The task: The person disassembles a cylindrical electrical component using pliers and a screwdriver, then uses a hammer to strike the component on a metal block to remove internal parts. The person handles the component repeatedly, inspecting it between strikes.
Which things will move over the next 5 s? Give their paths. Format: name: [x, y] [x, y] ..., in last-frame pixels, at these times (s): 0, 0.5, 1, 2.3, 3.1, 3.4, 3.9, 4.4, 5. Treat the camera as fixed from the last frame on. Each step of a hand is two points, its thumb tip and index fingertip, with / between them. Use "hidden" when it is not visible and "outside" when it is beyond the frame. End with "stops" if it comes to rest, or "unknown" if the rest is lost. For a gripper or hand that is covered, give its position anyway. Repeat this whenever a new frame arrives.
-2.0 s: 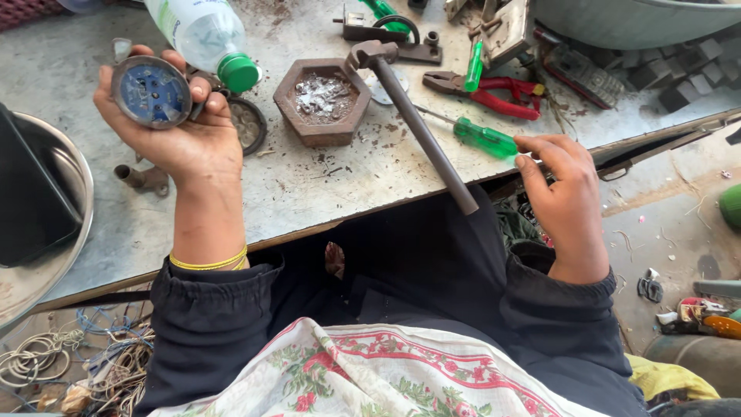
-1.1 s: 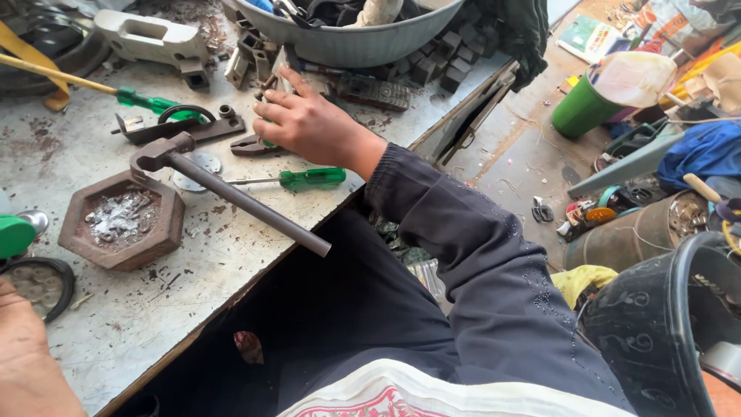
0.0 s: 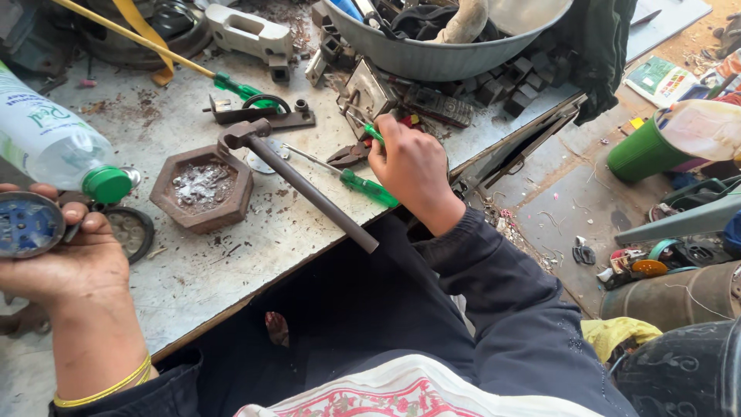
cylindrical metal gauge with blue dial: [23, 225] [30, 218] [47, 206] [67, 197] [132, 196] [133, 196] [134, 199] [144, 192] [157, 175]
short green-handled screwdriver: [373, 132] [376, 117] [403, 124] [381, 133] [230, 251] [224, 250] [241, 234] [244, 230] [242, 206]
left hand: outside/[19, 210] outside/[29, 199] outside/[34, 180] outside/[55, 169] [64, 175]/[98, 150] [68, 177]/[103, 154] [71, 178]/[100, 156] [87, 169]/[133, 161] [102, 162]/[145, 156]
right hand: [372, 143]/[381, 130] [369, 116]/[377, 107] [397, 123]/[381, 101] [384, 144]/[370, 126] [249, 265]/[219, 238] [243, 261]/[211, 235] [251, 245]/[227, 215] [252, 239]/[217, 212] [239, 215]/[219, 185]

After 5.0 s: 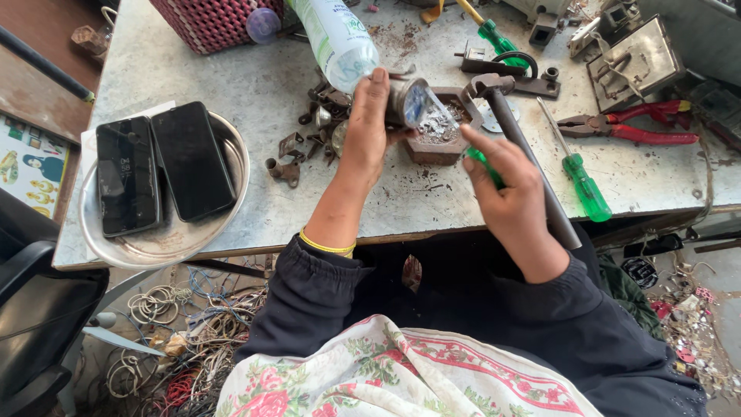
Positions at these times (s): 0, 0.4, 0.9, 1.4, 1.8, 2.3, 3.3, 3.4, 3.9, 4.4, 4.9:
cylindrical metal gauge with blue dial: [404, 102] [408, 98] [403, 104] [403, 105] [400, 110] [402, 106] [402, 107] [403, 110] [395, 104] [402, 93] [396, 88]
short green-handled screwdriver: [474, 153] [466, 167] [477, 157] [477, 162] [472, 165] [475, 162] [480, 162] [481, 164] [470, 172] [573, 162] [638, 124]
left hand: [379, 76]/[400, 82] [389, 75]/[397, 68] [382, 79]/[395, 76] [381, 80]/[397, 78] [374, 74]/[395, 79] [382, 76]/[399, 79] [371, 77]/[398, 77] [374, 76]/[402, 80] [362, 72]/[400, 87] [374, 75]/[395, 77] [362, 64]/[397, 82]
right hand: [462, 160]/[462, 127] [457, 168]/[449, 139] [462, 164]/[462, 134] [460, 166]/[459, 135] [455, 176]/[451, 144] [459, 173]/[457, 143] [464, 168]/[465, 139] [465, 170]/[465, 140] [460, 180]/[455, 148] [564, 175]/[566, 143] [626, 148]/[628, 133]

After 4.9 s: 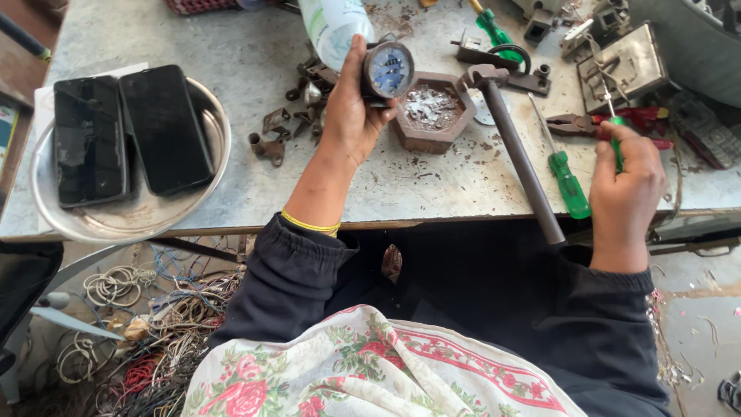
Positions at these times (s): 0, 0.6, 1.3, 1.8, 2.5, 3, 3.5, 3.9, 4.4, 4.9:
cylindrical metal gauge with blue dial: [388, 71] [388, 80] [394, 67] [387, 67] [384, 68] [383, 67] [386, 75] [388, 74] [421, 81] [410, 71]
claw hammer with metal handle: [515, 153] [515, 153] [559, 107] [466, 114] [467, 118] [503, 135] [446, 130] [454, 134] [534, 148] [527, 150]
left hand: [355, 41]/[389, 65] [360, 44]/[390, 75] [361, 37]/[398, 61] [351, 39]/[388, 58] [351, 41]/[388, 57] [348, 41]/[385, 56] [356, 43]/[388, 61] [360, 43]/[394, 66] [447, 100]/[433, 47] [417, 64]/[411, 29]
right hand: [602, 149]/[606, 135] [542, 168]/[551, 153] [544, 148]/[577, 95] [458, 168]/[479, 118] [463, 166]/[478, 116] [483, 167]/[519, 113] [449, 180]/[456, 127] [453, 175]/[461, 124] [522, 172]/[539, 126] [519, 166]/[523, 127]

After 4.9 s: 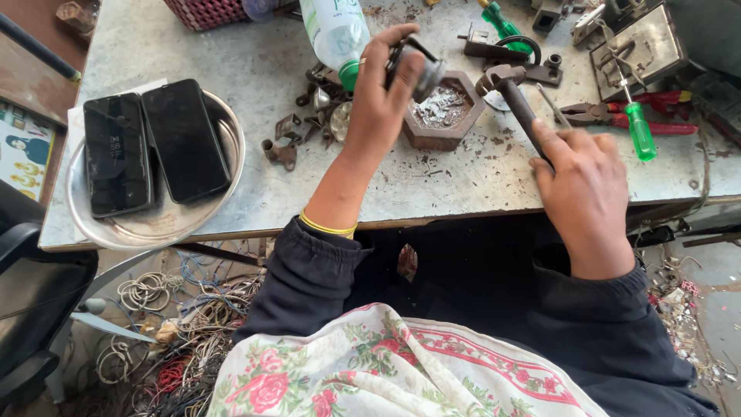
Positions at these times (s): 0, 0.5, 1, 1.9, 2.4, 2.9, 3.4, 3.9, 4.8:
cylindrical metal gauge with blue dial: [417, 70] [360, 63] [376, 71] [423, 90] [429, 92] [430, 96] [427, 92] [423, 84] [465, 81]
left hand: [423, 62]/[417, 28] [314, 41]/[369, 44] [329, 37]/[377, 36] [396, 58]/[417, 49] [401, 62]/[426, 56] [405, 66]/[431, 60] [400, 63]/[424, 52] [403, 73]/[410, 52] [439, 86]/[439, 55]
right hand: [533, 159]/[536, 119] [393, 148]/[392, 144] [399, 145]/[393, 134] [434, 108]/[439, 94] [449, 104]/[455, 93] [450, 111]/[448, 99] [455, 105]/[456, 94] [446, 110]/[446, 81] [482, 90]/[496, 47]

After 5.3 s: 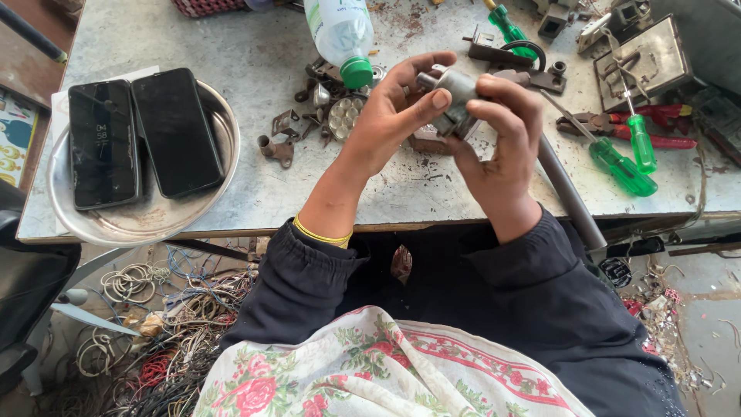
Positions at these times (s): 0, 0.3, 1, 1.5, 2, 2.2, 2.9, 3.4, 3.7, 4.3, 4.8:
cylindrical metal gauge with blue dial: [456, 100] [458, 96] [462, 103] [451, 94] [445, 95] [429, 80] [403, 92] [433, 97] [430, 97] [451, 113] [450, 139]
left hand: [442, 101]/[449, 60] [467, 125]/[460, 63] [477, 148]/[470, 58] [461, 126]/[449, 48] [453, 122]/[450, 52] [457, 109]/[431, 41] [370, 48]/[417, 53] [412, 73]/[426, 62] [444, 110]/[427, 53] [478, 160]/[454, 78] [480, 182]/[446, 102]
right hand: [448, 130]/[476, 102] [454, 125]/[477, 80] [465, 125]/[487, 72] [481, 121]/[491, 79] [470, 112]/[475, 85] [460, 117]/[474, 79] [444, 132]/[460, 93] [424, 143]/[477, 72] [439, 135]/[473, 77] [481, 134]/[491, 95] [486, 142]/[487, 129]

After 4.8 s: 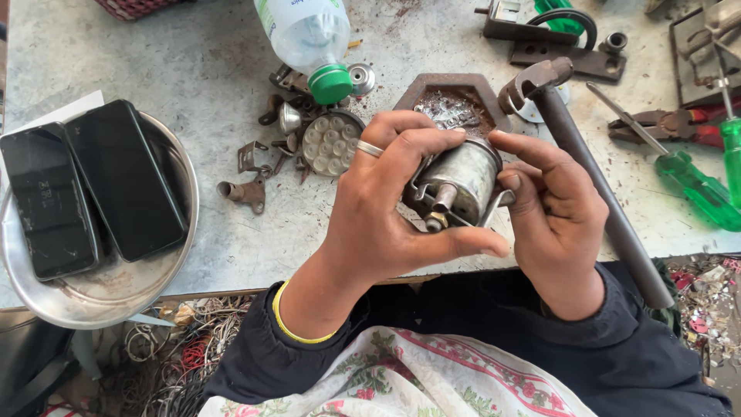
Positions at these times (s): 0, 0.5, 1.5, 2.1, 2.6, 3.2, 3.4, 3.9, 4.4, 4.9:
cylindrical metal gauge with blue dial: [460, 180] [458, 180] [440, 211] [460, 202] [453, 198] [390, 142] [400, 140] [364, 96] [374, 99] [332, 88]
left hand: [501, 254]/[450, 143] [498, 242]/[452, 144] [406, 146]/[451, 162] [418, 176]/[458, 165] [409, 187]/[433, 163] [365, 146]/[362, 102] [381, 145]/[380, 100] [386, 127]/[374, 86] [410, 137]/[364, 69] [378, 110]/[337, 59]
right hand: [511, 171]/[513, 153] [510, 173]/[511, 156] [442, 257]/[492, 175] [455, 253]/[491, 162] [449, 238]/[477, 168] [434, 218]/[464, 154] [434, 200]/[466, 151] [460, 188]/[504, 132] [642, 223]/[661, 193] [626, 239]/[653, 208]

